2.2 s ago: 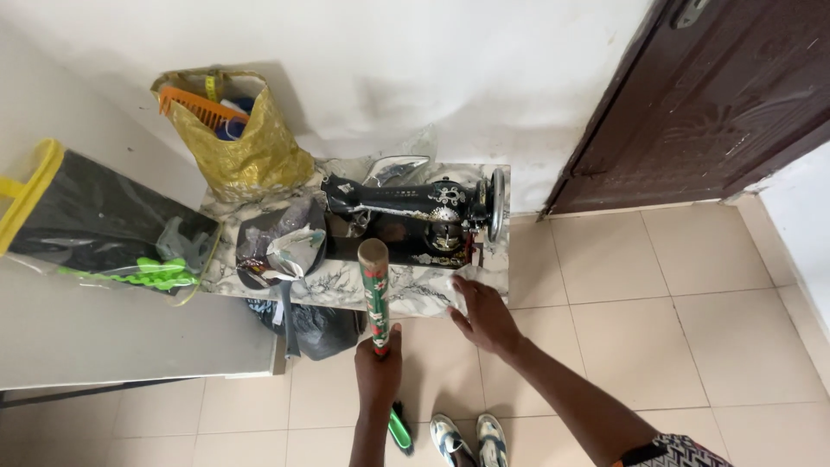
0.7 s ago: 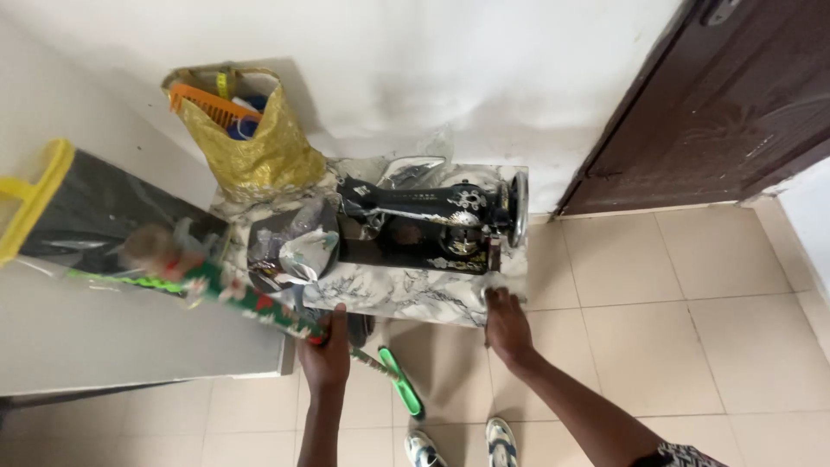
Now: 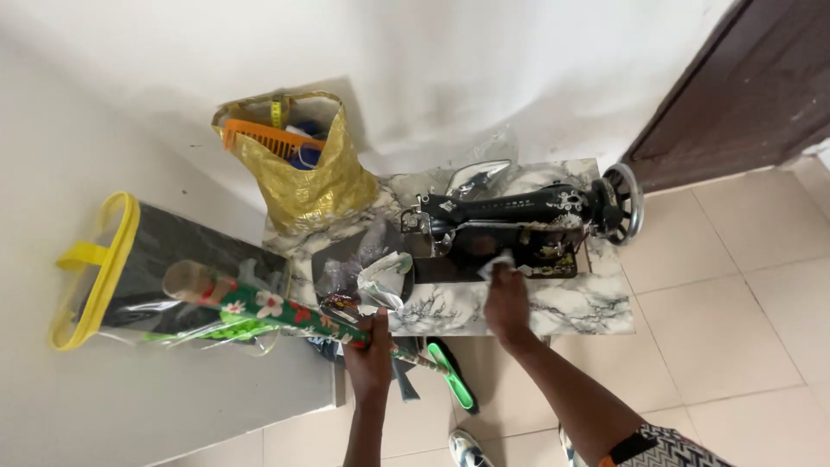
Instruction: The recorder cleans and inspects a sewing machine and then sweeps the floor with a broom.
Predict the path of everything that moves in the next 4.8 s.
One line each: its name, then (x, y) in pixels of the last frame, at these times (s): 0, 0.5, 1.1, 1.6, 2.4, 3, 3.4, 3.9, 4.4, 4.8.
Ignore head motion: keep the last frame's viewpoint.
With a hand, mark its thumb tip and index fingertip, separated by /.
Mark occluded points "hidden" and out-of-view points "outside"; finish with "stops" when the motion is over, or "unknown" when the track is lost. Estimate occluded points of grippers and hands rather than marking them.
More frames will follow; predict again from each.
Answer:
green broom with floral handle: (350, 337) (352, 333) (336, 330) (349, 326) (394, 313) (456, 335) (440, 357) (453, 341) (456, 333) (483, 333)
small white wiping cloth: (497, 267) (436, 258) hidden hidden (469, 263) (535, 275) (581, 283) (564, 280) (590, 277) (610, 275)
left hand: (382, 311)/(387, 338) (383, 313)/(380, 343) (367, 310)/(374, 332) (379, 308)/(382, 333) (417, 296)/(415, 321) (481, 315)/(477, 344) (467, 335)/(460, 361) (478, 323)/(468, 350) (482, 316)/(475, 346) (506, 316)/(494, 344)
right hand: (500, 282)/(498, 268) (439, 291)/(420, 263) (483, 240)/(487, 222) (499, 240)/(504, 236) (480, 302)/(457, 274) (560, 261)/(552, 251) (574, 308)/(577, 289) (545, 307)/(559, 276) (541, 333)/(536, 317) (622, 296)/(612, 279)

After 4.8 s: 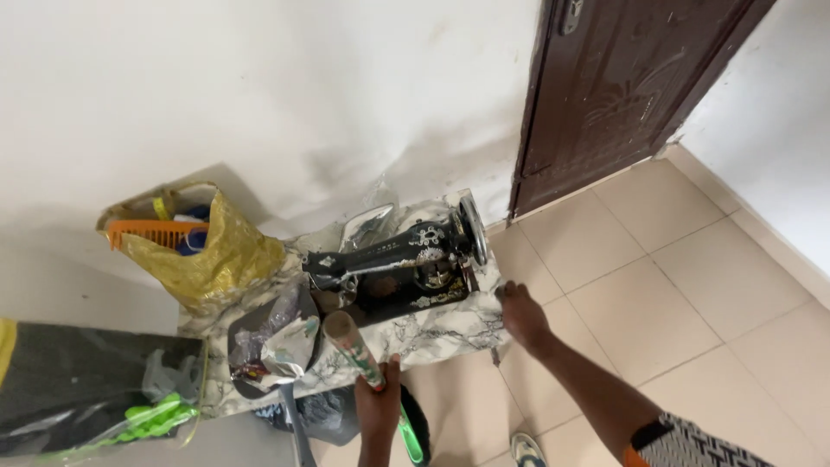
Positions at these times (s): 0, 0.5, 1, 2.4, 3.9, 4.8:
green broom with floral handle: (375, 380) (376, 381) (369, 390) outside outside outside
gray dustpan holding wrappers: (275, 342) (275, 342) (275, 342) (275, 342) (361, 358) (429, 326)
small white wiping cloth: (499, 292) (470, 274) hidden hidden hidden hidden
left hand: (395, 358)/(388, 388) (397, 360)/(396, 388) (390, 366)/(391, 391) (261, 454)/outside outside outside
right hand: (512, 309)/(502, 295) (488, 289)/(468, 279) (500, 292)/(500, 277) (380, 366)/(383, 362) (316, 428)/(326, 422) (401, 399)/(418, 384)

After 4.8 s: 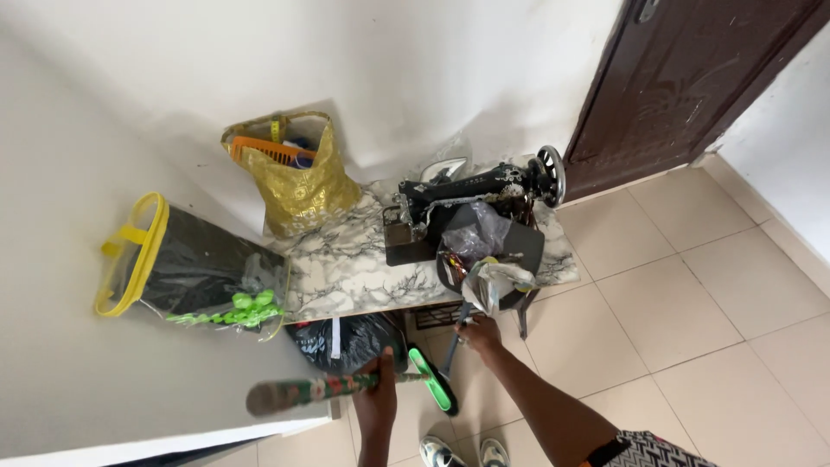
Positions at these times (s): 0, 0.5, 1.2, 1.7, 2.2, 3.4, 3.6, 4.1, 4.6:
green broom with floral handle: (361, 381) (370, 383) (356, 399) (327, 393) (273, 383) (260, 319) (268, 307) (259, 317) (253, 316)
gray dustpan holding wrappers: (490, 261) (483, 265) (470, 255) (467, 246) (462, 252) stops
left hand: (388, 353)/(392, 379) (397, 350)/(398, 379) (383, 361)/(386, 390) (358, 358)/(366, 383) (301, 353)/(310, 377) (286, 302)/(292, 323) (291, 292)/(299, 314) (283, 300)/(293, 318) (277, 299)/(286, 319)
right hand: (455, 324)/(468, 317) (452, 330)/(457, 330) (429, 313)/(435, 317) (424, 296)/(432, 290) (436, 299)/(452, 309) (397, 246)/(391, 229) (348, 300)/(334, 272) (369, 232)/(365, 221) (341, 234)/(336, 218)

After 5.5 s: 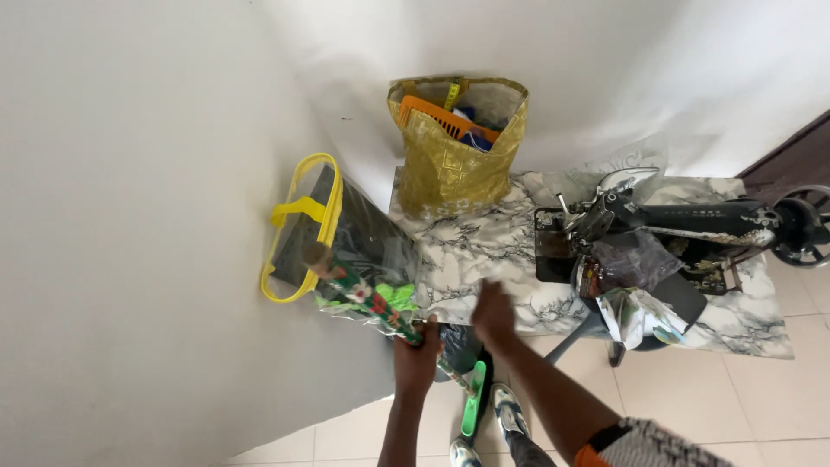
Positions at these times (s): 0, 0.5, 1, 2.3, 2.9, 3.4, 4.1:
green broom with floral handle: (406, 330) (406, 347) (486, 344) (673, 452) outside outside outside
left hand: (434, 319)/(437, 341) (437, 339)/(436, 367) (512, 334)/(503, 351) (666, 460)/(646, 460) outside outside outside
right hand: (485, 297)/(487, 281) (508, 316)/(516, 307) (599, 283)/(593, 259) outside outside outside outside

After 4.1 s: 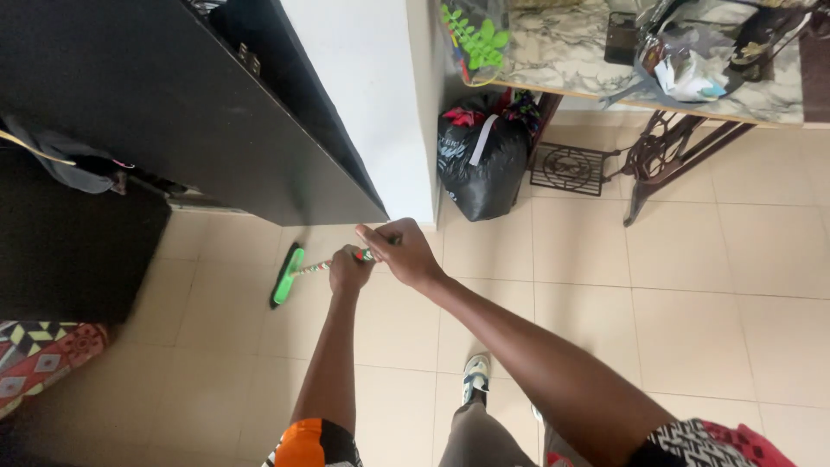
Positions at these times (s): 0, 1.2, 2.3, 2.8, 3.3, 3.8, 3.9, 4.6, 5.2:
green broom with floral handle: (355, 256) outside outside outside outside outside outside outside outside
left hand: (377, 256)/(359, 257) (593, 427)/(570, 434) (746, 466)/(717, 441) outside outside outside outside outside outside
right hand: (359, 230)/(388, 261) outside outside outside outside outside outside outside outside

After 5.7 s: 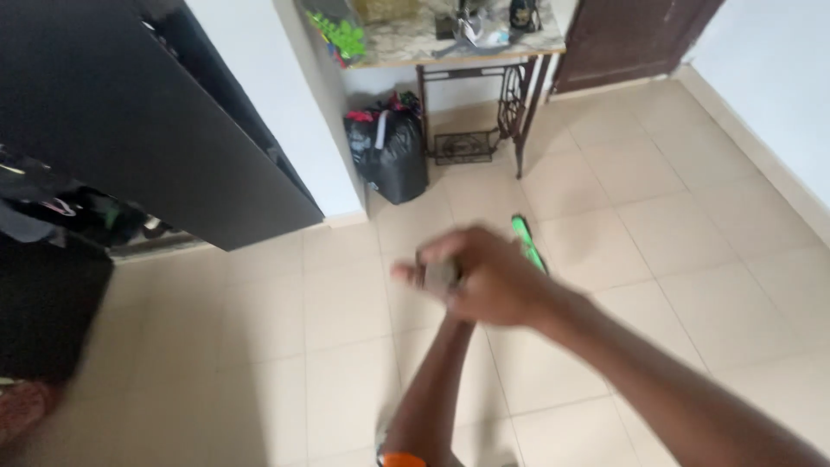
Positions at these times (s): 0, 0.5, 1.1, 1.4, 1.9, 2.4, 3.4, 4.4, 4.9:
green broom with floral handle: (482, 263) (381, 181) (312, 178) (400, 133) (554, 68) (575, 172) (559, 85) (690, 154) (701, 208)
left hand: (505, 256)/(501, 259) (393, 200)/(379, 206) (339, 205)/(327, 209) (413, 144)/(411, 146) (580, 102)/(547, 121) (572, 202)/(564, 197) (557, 124)/(544, 126) (689, 212)/(662, 216) (694, 257)/(678, 246)
right hand: (399, 278)/(446, 301) (388, 100)/(401, 128) (305, 139)/(307, 143) (360, 81)/(371, 77) outside (586, 86)/(594, 121) outside/(607, 19) outside/(808, 74) (728, 157)/(703, 169)

